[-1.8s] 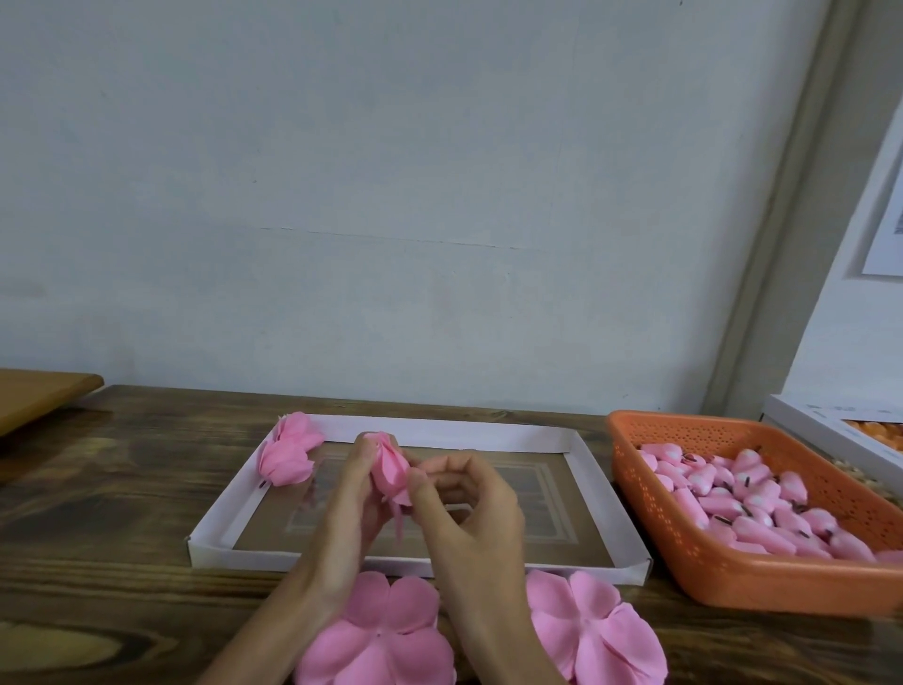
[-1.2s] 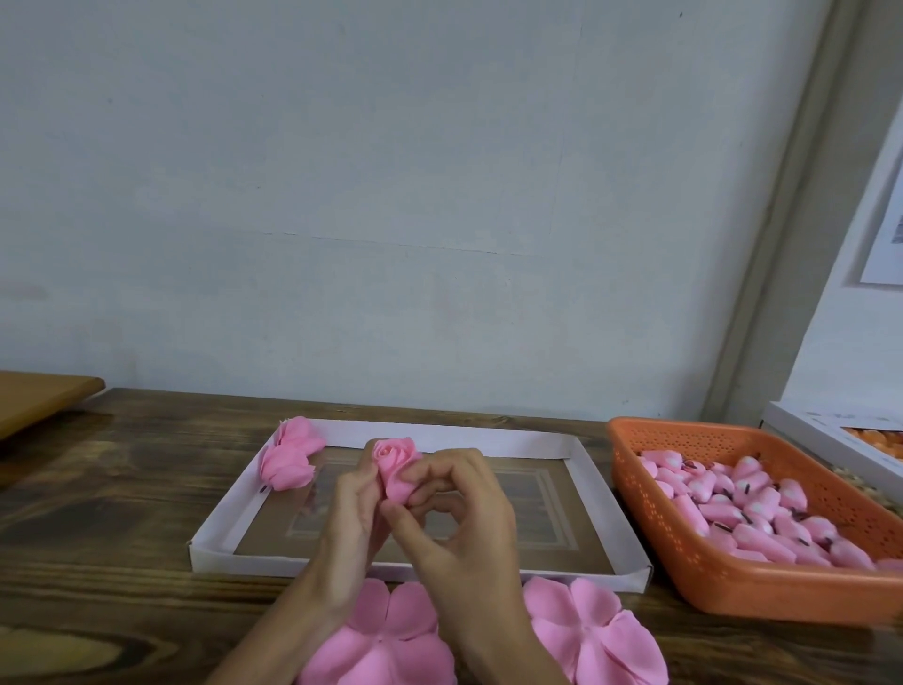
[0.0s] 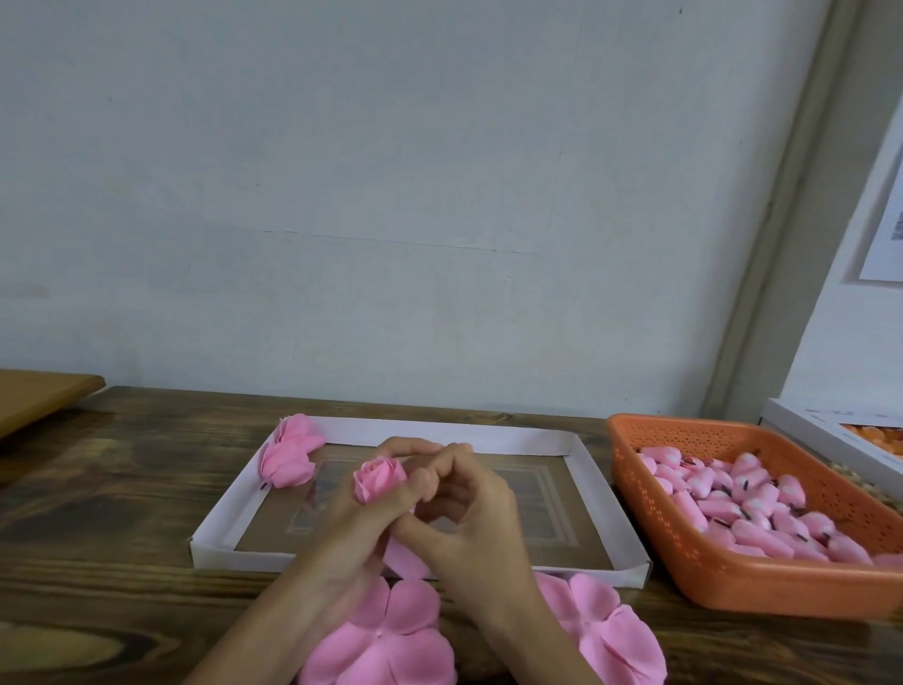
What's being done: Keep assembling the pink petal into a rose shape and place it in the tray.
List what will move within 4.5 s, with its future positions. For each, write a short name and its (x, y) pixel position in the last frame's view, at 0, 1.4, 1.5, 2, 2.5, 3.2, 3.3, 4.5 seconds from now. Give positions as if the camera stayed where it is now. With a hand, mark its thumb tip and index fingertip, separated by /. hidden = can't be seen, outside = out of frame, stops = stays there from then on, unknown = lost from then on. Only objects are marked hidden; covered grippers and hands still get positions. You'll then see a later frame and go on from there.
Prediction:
left hand: (444, 483)/(441, 463) (415, 452)/(398, 484) (415, 451)/(400, 490) (392, 444)/(426, 442) (390, 455)/(427, 441) (386, 488)/(433, 440) (389, 474)/(433, 440) (427, 460)/(415, 479)
right hand: (396, 509)/(424, 497) (397, 487)/(418, 488) (395, 487)/(416, 490) (389, 509)/(401, 475) (387, 509)/(398, 478) (385, 506)/(392, 481) (386, 504)/(392, 483) (395, 506)/(408, 488)

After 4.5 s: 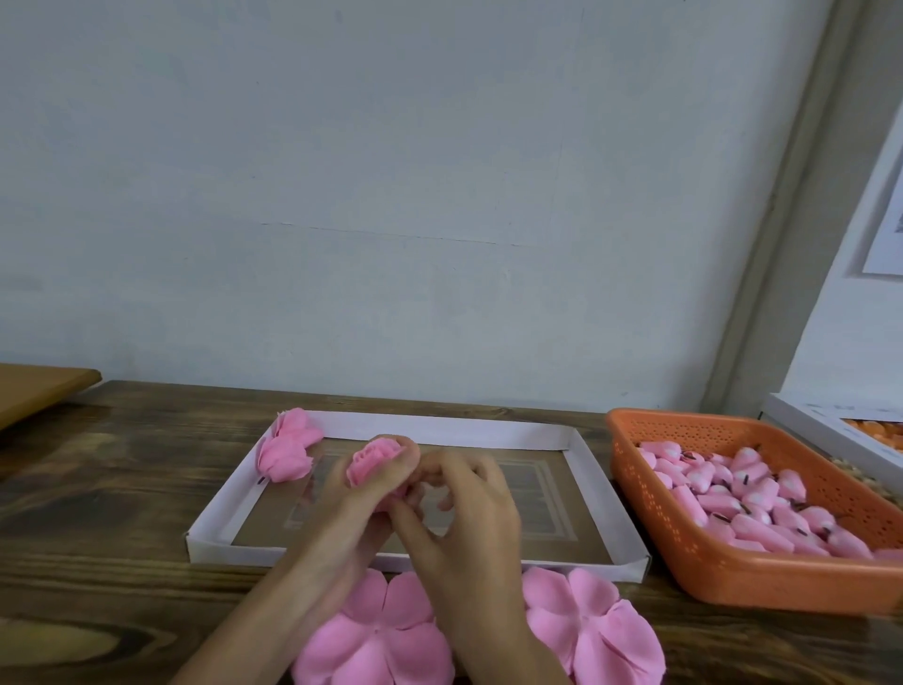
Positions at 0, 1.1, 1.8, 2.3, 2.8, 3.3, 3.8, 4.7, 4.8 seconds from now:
pink foam rose: (375, 465) (376, 482) (356, 469) (380, 469) (372, 486) (384, 463) (376, 470) (371, 471) (368, 471)
left hand: (424, 454)/(412, 474) (431, 484)/(425, 466) (416, 457)/(401, 480) (416, 460)/(428, 463) (424, 466)/(415, 475) (435, 464)/(440, 443) (429, 455)/(420, 465) (437, 499)/(411, 470) (436, 497)/(405, 472)
right hand: (393, 501)/(405, 483) (435, 519)/(374, 450) (409, 504)/(399, 448) (380, 496)/(396, 477) (390, 489)/(360, 498) (395, 472)/(401, 472) (413, 478)/(428, 478) (391, 492)/(380, 476) (390, 491)/(379, 482)

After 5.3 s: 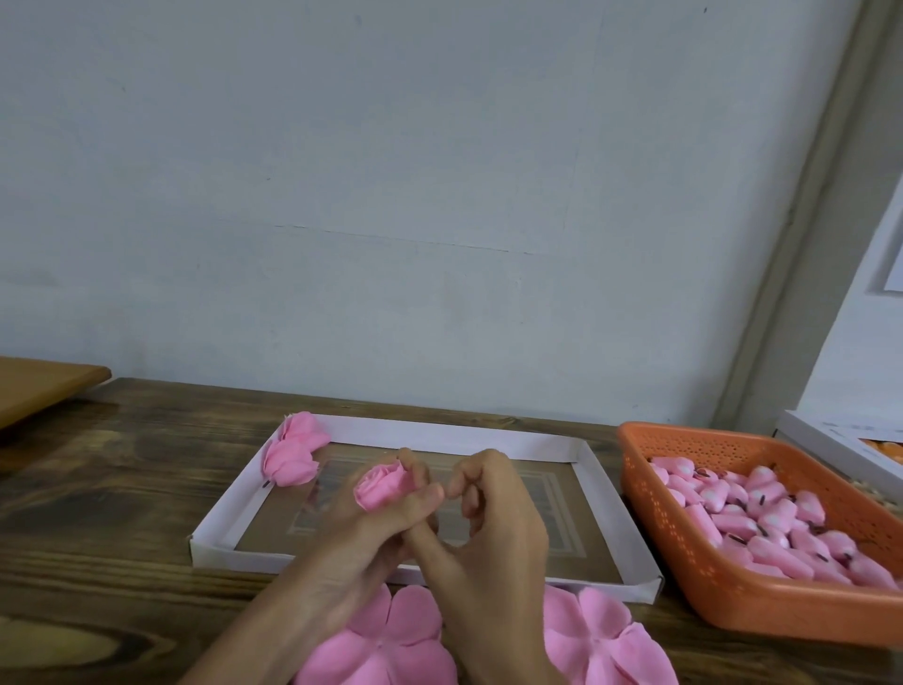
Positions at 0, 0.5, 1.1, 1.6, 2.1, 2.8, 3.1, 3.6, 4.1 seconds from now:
pink foam rose: (382, 487) (359, 487) (365, 482) (373, 479) (375, 483) (391, 501) (388, 502) (366, 491) (367, 484)
left hand: (455, 513)/(425, 504) (398, 446)/(411, 453) (422, 483)/(406, 475) (424, 489)/(443, 455) (442, 486)/(432, 470) (407, 514)/(406, 484) (402, 514)/(407, 485) (421, 470)/(414, 486) (431, 468)/(429, 468)
right hand: (400, 489)/(450, 511) (359, 532)/(381, 483) (371, 515)/(391, 491) (390, 506)/(384, 491) (389, 533)/(400, 480) (405, 504)/(388, 481) (401, 501)/(382, 490) (378, 517)/(378, 489) (381, 532)/(388, 497)

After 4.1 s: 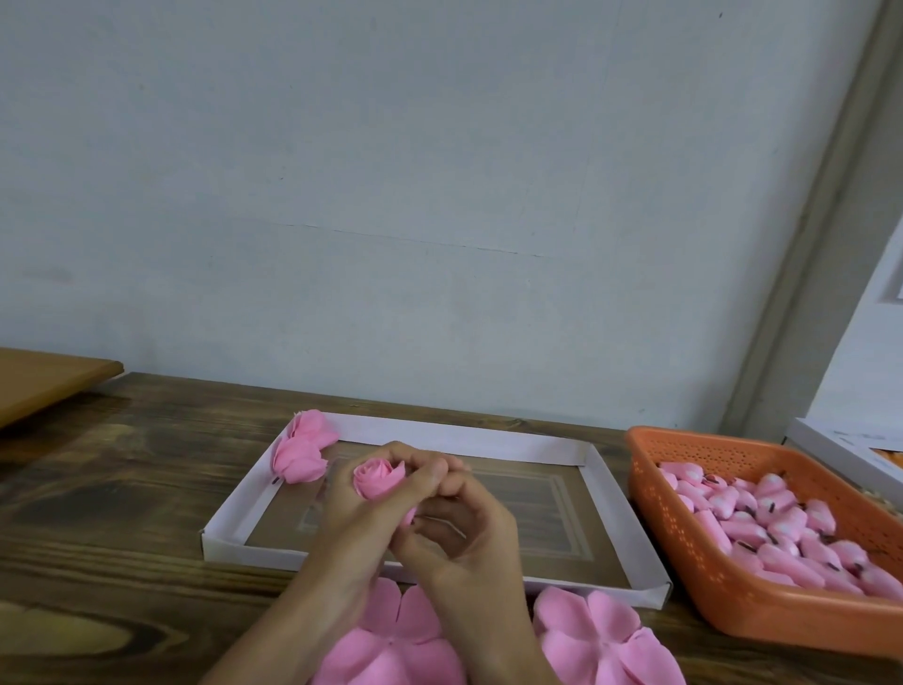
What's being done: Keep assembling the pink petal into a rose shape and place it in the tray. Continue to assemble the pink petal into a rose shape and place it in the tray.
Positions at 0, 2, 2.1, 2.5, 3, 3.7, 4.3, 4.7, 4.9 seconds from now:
pink foam rose: (380, 483) (398, 501) (400, 500) (418, 505) (421, 494) (277, 469) (275, 492) (273, 488) (274, 485)
right hand: (393, 531)/(400, 496) (397, 508)/(394, 496) (400, 514)/(400, 495) (433, 502)/(436, 498) (449, 492)/(450, 489) (454, 488)/(452, 471) (457, 488)/(451, 478) (453, 489)/(447, 485) (457, 476)/(452, 474)

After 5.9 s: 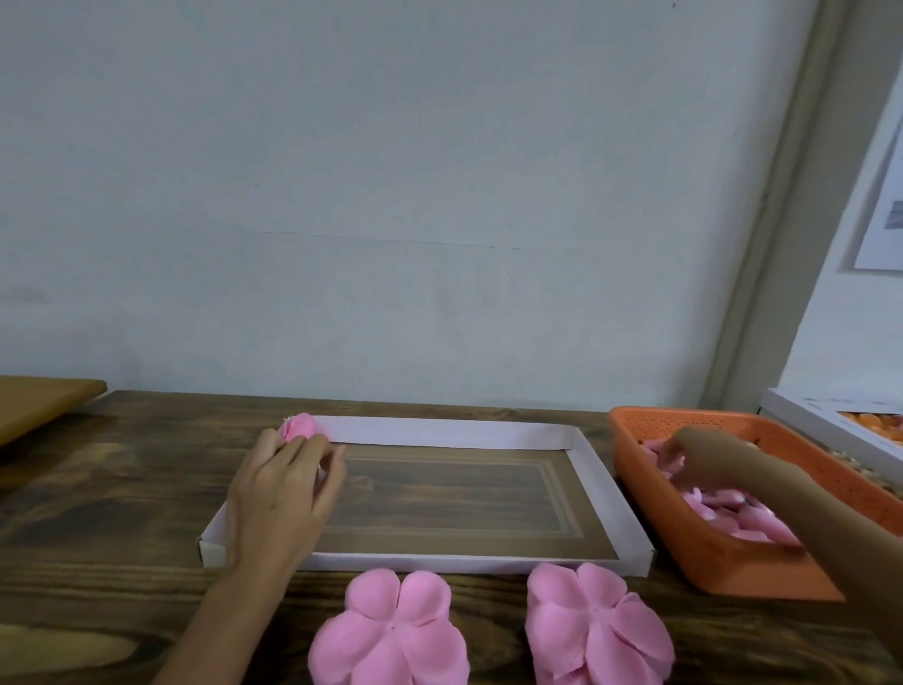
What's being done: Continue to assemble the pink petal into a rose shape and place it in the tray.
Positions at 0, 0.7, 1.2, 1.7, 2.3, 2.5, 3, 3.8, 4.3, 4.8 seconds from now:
pink five-lobed petal sheet: (391, 624) (391, 624) (389, 623) (390, 606) (387, 487) (391, 486) (408, 478) (414, 476) (411, 485) (417, 493)
pink foam bud with stem: hidden (405, 457) (442, 458) (436, 460) (451, 435) (445, 443) (451, 445) (450, 447) (436, 455) (440, 464)
left hand: (327, 450)/(319, 466) (380, 465)/(386, 463) (395, 593)/(407, 559) (387, 569)/(393, 554) (370, 461)/(365, 458) (381, 463)/(373, 466) (387, 461)/(386, 460) (399, 460)/(394, 456) (412, 464)/(424, 455) (417, 470)/(426, 453)
right hand: (672, 485)/(663, 472) (397, 469)/(393, 457) (426, 462)/(447, 451) (422, 465)/(422, 461) (436, 446)/(438, 439) (430, 460)/(432, 446) (439, 461)/(444, 439) (434, 464)/(441, 443) (419, 475)/(439, 454) (418, 485)/(452, 434)

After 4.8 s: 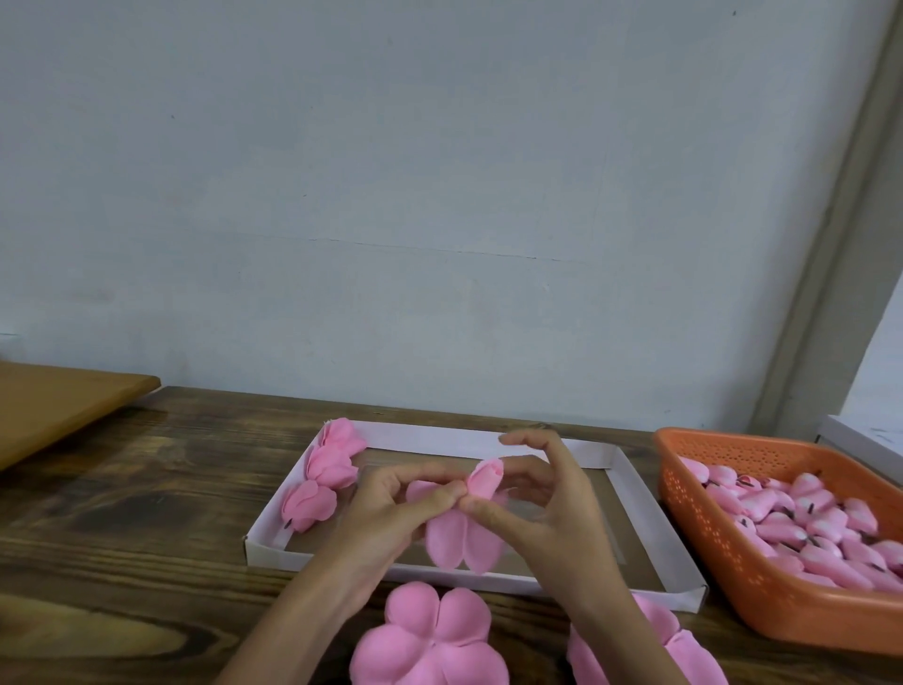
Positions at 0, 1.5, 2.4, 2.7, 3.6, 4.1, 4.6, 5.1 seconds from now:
pink five-lobed petal sheet: (461, 508) (475, 502) (462, 504) (462, 506) (474, 519) (462, 538) (421, 508) (408, 509)
pink foam bud with stem: (484, 480) (511, 476) (499, 489) (493, 493) (501, 500) (475, 525) (419, 482) (394, 474)
left hand: (461, 485)/(468, 467) (476, 478)/(467, 446) (422, 483)/(424, 489) (440, 475)/(428, 477) (474, 511)/(478, 450) (489, 577)/(481, 526) (471, 493)/(443, 500) (452, 456)/(442, 486)
right hand: (462, 501)/(497, 450) (483, 490)/(501, 466) (471, 507)/(486, 485) (463, 512)/(483, 484) (479, 526)/(480, 495) (459, 556)/(455, 528) (468, 487)/(442, 472) (418, 560)/(408, 537)

